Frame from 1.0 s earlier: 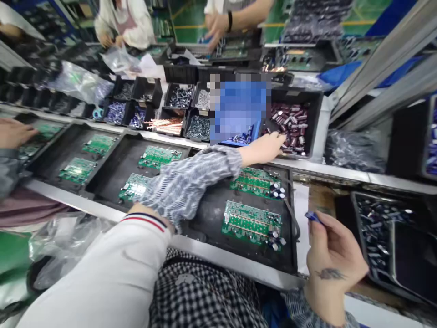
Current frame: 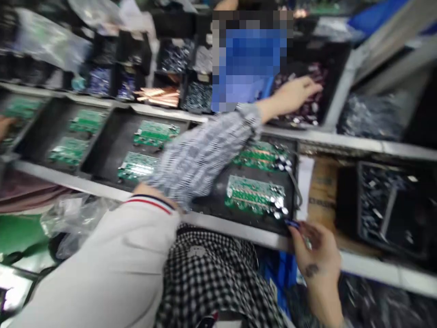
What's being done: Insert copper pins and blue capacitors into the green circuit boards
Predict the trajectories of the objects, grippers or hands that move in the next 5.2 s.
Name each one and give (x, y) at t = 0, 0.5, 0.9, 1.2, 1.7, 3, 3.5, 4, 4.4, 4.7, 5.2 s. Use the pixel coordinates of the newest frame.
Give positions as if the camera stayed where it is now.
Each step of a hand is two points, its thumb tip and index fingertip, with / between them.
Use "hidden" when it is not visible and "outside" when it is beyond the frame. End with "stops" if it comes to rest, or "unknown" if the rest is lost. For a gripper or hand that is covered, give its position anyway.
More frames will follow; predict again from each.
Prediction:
black tray with two green circuit boards: (246, 182) (246, 182) (246, 182) (246, 182) (246, 182) (246, 182) (246, 182) (246, 182) (246, 182) (246, 182) (300, 188)
black tray with two green circuit boards: (137, 150) (137, 150) (137, 150) (137, 150) (137, 150) (137, 150) (137, 150) (137, 150) (138, 149) (148, 151) (202, 164)
blue capacitor: (292, 223) (289, 218) (276, 215) (250, 210) hidden hidden hidden hidden hidden hidden hidden
handful of maroon capacitors: (313, 89) (238, 226) (233, 220) (218, 215) (219, 199) (235, 195) (232, 197) hidden hidden hidden hidden
maroon capacitor: hidden hidden hidden hidden (245, 158) (257, 162) (252, 162) (245, 162) (245, 162) (245, 162) hidden
maroon capacitor: hidden hidden hidden hidden hidden hidden (236, 190) (269, 164) (267, 165) (266, 166) hidden
left hand: (318, 91)/(318, 100) (258, 214)/(256, 222) (253, 227)/(249, 224) (239, 232)/(235, 225) (227, 190)/(230, 198) (241, 194)/(239, 199) (234, 186)/(237, 195) (191, 207)/(196, 192) (180, 206)/(180, 188) (188, 207)/(191, 192) (233, 234)/(242, 218)
right hand: (289, 228)/(299, 225) (287, 220)/(290, 219) (282, 223)/(280, 218) (240, 231)/(232, 214) (241, 159)/(241, 158) (253, 162)/(252, 162) (248, 166)/(249, 160) (262, 166)/(263, 166) (263, 164)/(262, 167) (259, 166)/(261, 163) (255, 214)/(259, 193)

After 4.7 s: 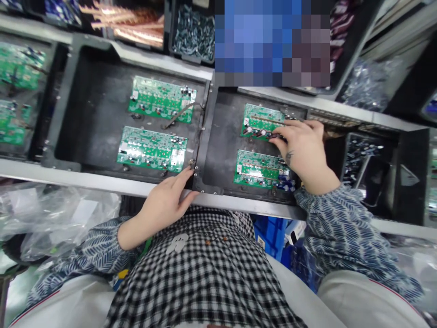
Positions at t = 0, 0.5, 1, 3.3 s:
black tray with two green circuit boards: (253, 144) (332, 158) (383, 170) hidden
black tray with two green circuit boards: (130, 118) (208, 136) (238, 147) (228, 141)
left hand: (192, 190)/(193, 172) (249, 212)/(256, 194) (199, 178)/(195, 177) (243, 0)/outside
right hand: (269, 137)/(268, 134) (267, 189)/(274, 168) (330, 195)/(328, 183) (253, 131)/(249, 130)

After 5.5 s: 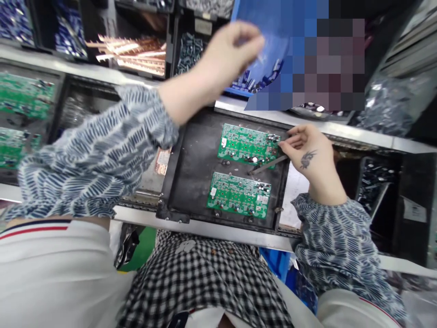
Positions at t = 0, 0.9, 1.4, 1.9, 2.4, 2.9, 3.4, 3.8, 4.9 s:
bunch of small dark capacitors: hidden hidden hidden hidden (277, 181) (277, 172) (277, 169) (271, 166) hidden
left hand: (260, 42)/(262, 42) (280, 167)/(280, 151) (211, 74)/(212, 69) unknown
right hand: (279, 143)/(286, 136) (268, 174)/(269, 171) (281, 196)/(278, 196) (280, 196)/(277, 198) (277, 196)/(275, 190) (288, 169)/(283, 169) (285, 143)/(283, 144) (285, 154)/(283, 139) (275, 191)/(271, 189)

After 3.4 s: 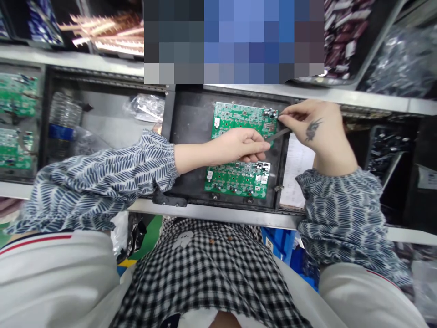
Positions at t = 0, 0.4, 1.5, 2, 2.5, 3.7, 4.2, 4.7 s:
bunch of copper pin strips: hidden hidden hidden hidden hidden (216, 72) (224, 73) (226, 74)
copper pin strip: hidden hidden hidden hidden hidden hidden (241, 76) (261, 95)
left hand: (266, 147)/(265, 149) (258, 144)/(269, 146) (120, 42)/(115, 28) (114, 14)/(106, 8) unknown
right hand: (279, 118)/(277, 119) (275, 127)/(273, 111) (267, 169)/(263, 168) (267, 171)/(262, 170) (267, 172)/(261, 172) (233, 118)/(227, 120) (230, 91)/(225, 87) (247, 84)/(251, 81)

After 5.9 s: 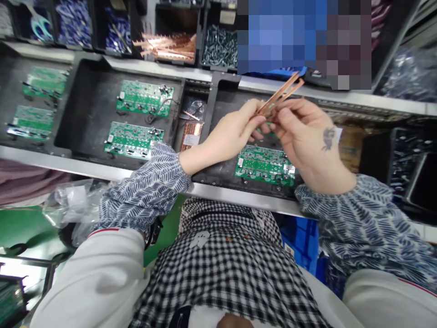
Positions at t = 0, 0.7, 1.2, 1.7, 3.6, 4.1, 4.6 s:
bunch of copper pin strips: (280, 95) (272, 105) (225, 40) hidden hidden hidden hidden
copper pin strip: (274, 112) (274, 119) (274, 125) stops
copper pin strip: (285, 97) (261, 159) (265, 158) (267, 162) stops
left hand: (262, 115)/(269, 117) (256, 118)/(260, 120) (209, 59)/(218, 53) (219, 77)/(228, 50) (326, 234)/(342, 225) unknown
right hand: (283, 110)/(269, 102) (260, 162)/(251, 158) (282, 161)/(263, 152) (267, 174)/(252, 174) unknown

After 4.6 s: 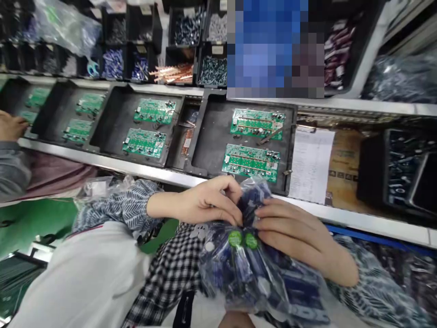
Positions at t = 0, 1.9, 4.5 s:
clear plastic bag of blue capacitors: (256, 260) (277, 24) hidden
left hand: (239, 222)/(242, 228) (231, 36)/(236, 32) (99, 141)/(106, 133)
right hand: (273, 242)/(252, 240) (289, 56)/(286, 36) (283, 163)/(279, 161)

